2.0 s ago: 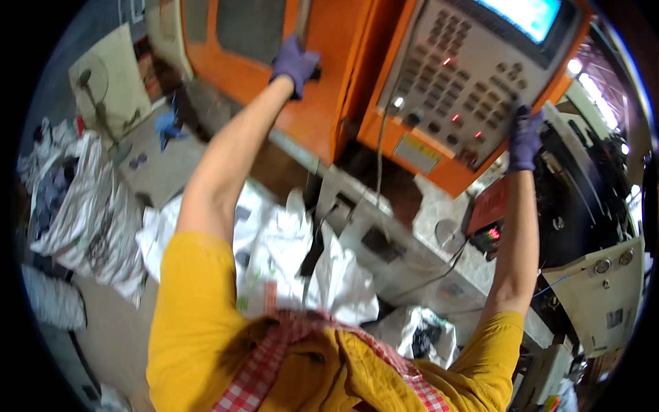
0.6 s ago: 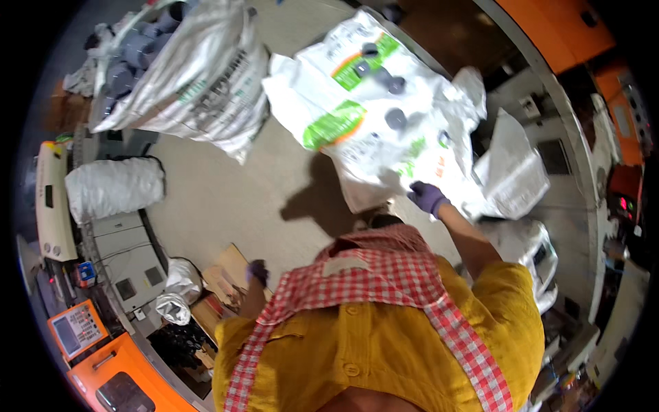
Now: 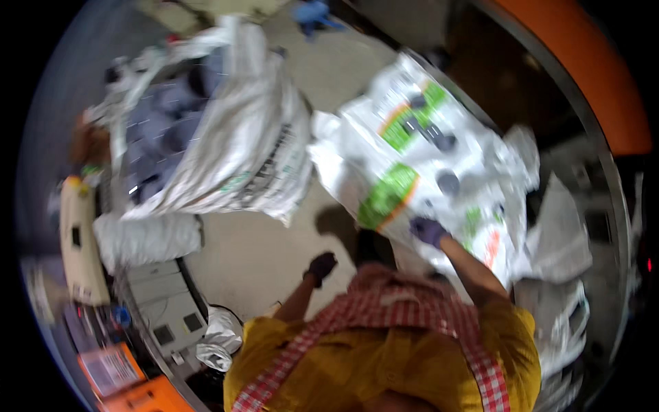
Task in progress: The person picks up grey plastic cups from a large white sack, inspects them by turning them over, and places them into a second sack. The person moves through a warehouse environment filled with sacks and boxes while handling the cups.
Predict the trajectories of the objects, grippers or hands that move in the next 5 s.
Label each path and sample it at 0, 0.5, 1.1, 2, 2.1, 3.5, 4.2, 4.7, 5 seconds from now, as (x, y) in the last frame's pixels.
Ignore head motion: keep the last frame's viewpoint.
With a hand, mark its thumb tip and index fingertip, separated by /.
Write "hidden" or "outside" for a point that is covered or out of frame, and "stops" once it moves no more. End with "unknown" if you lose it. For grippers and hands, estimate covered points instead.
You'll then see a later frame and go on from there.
grey plastic cup: (448, 183) (448, 183) (448, 183) (414, 196) (412, 193) (394, 203) (404, 211) (399, 208) (398, 206)
grey plastic cup: (446, 143) (446, 143) (446, 143) (446, 143) (446, 143) (425, 215) (433, 225) (428, 222) (428, 221)
grey plastic cup: (430, 133) (430, 133) (430, 133) (430, 133) (430, 133) (426, 147) (416, 187) stops
left hand: (336, 261)/(332, 255) (374, 219)/(374, 217) (429, 227)/(428, 222) (417, 195)/(415, 190) (416, 194)/(413, 189) (407, 197)/(404, 185) (414, 198)/(415, 198) (409, 198)/(409, 196) (410, 197)/(411, 193)
right hand: (412, 230)/(415, 226) (451, 221)/(455, 218) (460, 196)/(465, 188) (421, 185)/(423, 178) (422, 185)/(424, 175) (430, 168)/(423, 163) (418, 125)/(430, 117) (417, 111)/(418, 106) (414, 116)/(417, 112)

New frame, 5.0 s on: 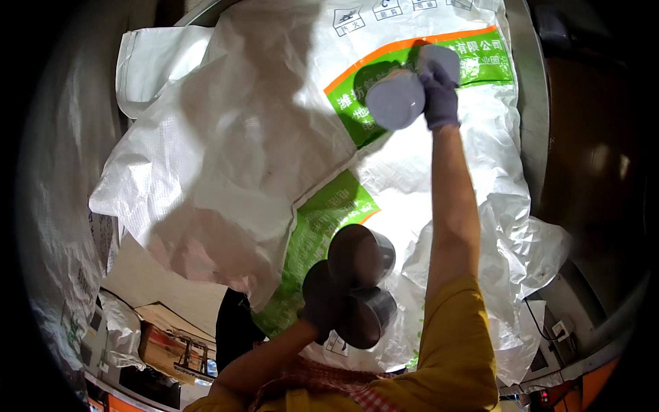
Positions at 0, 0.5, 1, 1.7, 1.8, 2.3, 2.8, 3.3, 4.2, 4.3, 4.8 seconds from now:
grey plastic cup: (367, 317) (341, 317) outside hidden hidden hidden hidden hidden hidden hidden hidden
grey plastic cup: (361, 254) (350, 274) outside hidden hidden hidden hidden hidden hidden hidden hidden
grey plastic cup: (395, 100) (461, 316) (439, 392) hidden hidden hidden hidden hidden hidden hidden hidden
grey plastic cup: (440, 65) (489, 240) (456, 396) hidden hidden hidden hidden hidden hidden hidden hidden
left hand: (348, 290)/(352, 274) (341, 294)/(346, 281) outside unknown
right hand: (422, 75)/(430, 65) (508, 275)/(501, 254) (486, 392)/(473, 388) unknown

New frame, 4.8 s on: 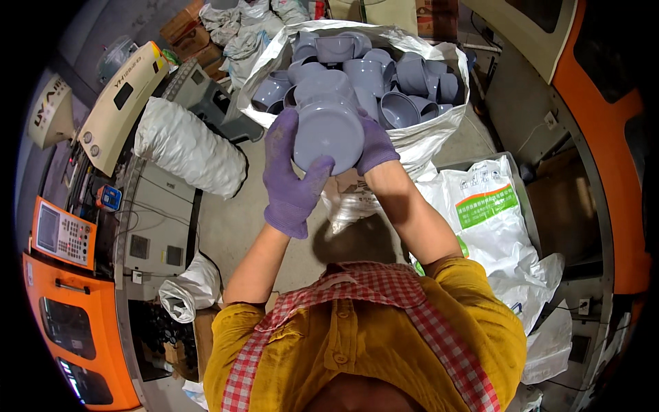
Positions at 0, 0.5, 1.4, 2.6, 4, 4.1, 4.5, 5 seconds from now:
grey plastic cup: (327, 134) (329, 140) (314, 149) hidden hidden hidden hidden hidden
grey plastic cup: (324, 89) (327, 91) (338, 91) (402, 61) (300, 37) (268, 44) (220, 83) (192, 113)
left hand: (329, 159)/(291, 114) (328, 150)/(297, 116) (301, 172)/(268, 134) (329, 66)/(306, 28) (286, 47)/(281, 39) (253, 56)/(257, 50) (213, 92)/(205, 88) (185, 117)/(187, 112)
right hand: (349, 111)/(341, 105) (349, 116)/(342, 109) (357, 126)/(360, 120) (429, 90)/(433, 86) (419, 52)/(422, 47) (410, 43)/(416, 37) (340, 63)/(338, 45) (400, 33)/(399, 33)

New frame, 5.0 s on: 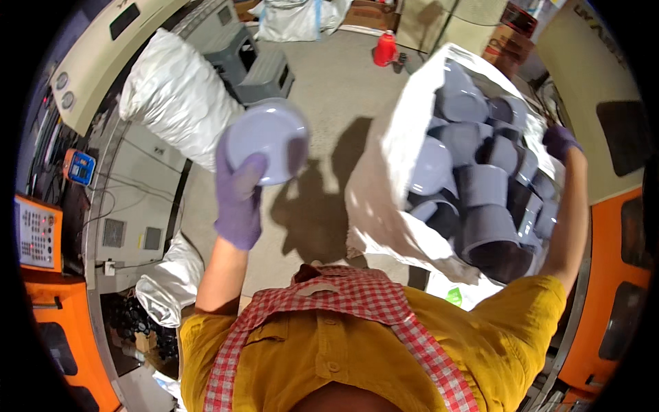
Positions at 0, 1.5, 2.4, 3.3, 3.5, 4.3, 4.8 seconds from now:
grey plastic cup: (267, 142) (375, 32) (401, 64) (407, 70) (412, 66) (498, 38) (486, 39)
grey plastic cup: hidden (453, 113) (453, 113) (449, 98) (460, 87) (477, 52) (463, 59)
grey plastic cup: hidden (440, 106) (440, 106) (444, 107) (455, 100) (449, 65) (421, 79)
left hand: (257, 159)/(245, 125) (375, 32)/(381, 33) (396, 65)/(399, 70) (403, 70)/(404, 73) (409, 68)/(409, 71) (471, 35)/(492, 41) (455, 37)/(480, 45)
right hand: (549, 147)/(545, 142) (416, 57)/(421, 56) (434, 100)/(436, 104) (448, 104)/(449, 105) (455, 90)/(457, 93) (458, 66)/(464, 63) (433, 73)/(444, 77)

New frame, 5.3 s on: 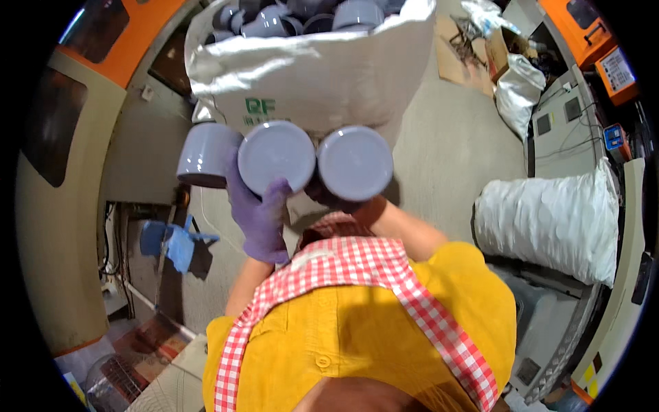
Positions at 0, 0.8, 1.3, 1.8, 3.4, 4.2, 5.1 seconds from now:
grey plastic cup: (209, 156) (203, 113) (347, 107) (506, 84) outside outside outside
grey plastic cup: (276, 159) outside outside outside hidden hidden hidden
grey plastic cup: (354, 163) (310, 31) (301, 30) (301, 30) hidden hidden hidden
left hand: (284, 183)/(237, 155) (194, 163)/(190, 150) (300, 138)/(305, 114) (495, 84)/(491, 81) outside outside outside
right hand: (325, 173)/(322, 157) (328, 20)/(316, 21) (388, 51)/(368, 36) (574, 84)/(570, 77) outside outside outside

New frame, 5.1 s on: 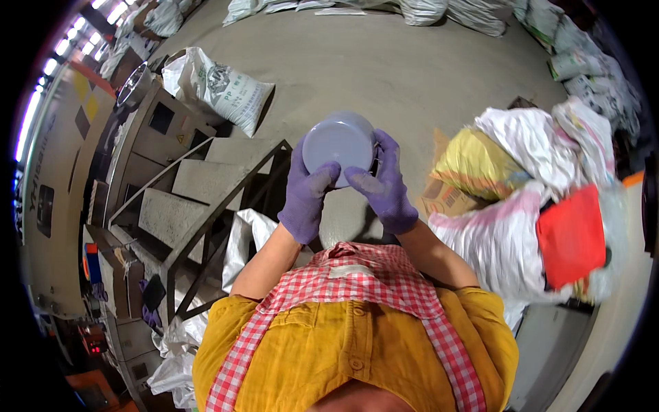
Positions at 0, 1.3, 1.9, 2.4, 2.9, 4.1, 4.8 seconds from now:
grey plastic cup: (339, 149) outside outside outside outside (163, 14) (145, 26)
left hand: (333, 166)/(323, 135) outside outside outside outside (165, 11)/(159, 16) (148, 24)/(142, 27)
right hand: (349, 171)/(376, 131) outside outside outside outside (165, 13)/(164, 15) (147, 24)/(146, 26)

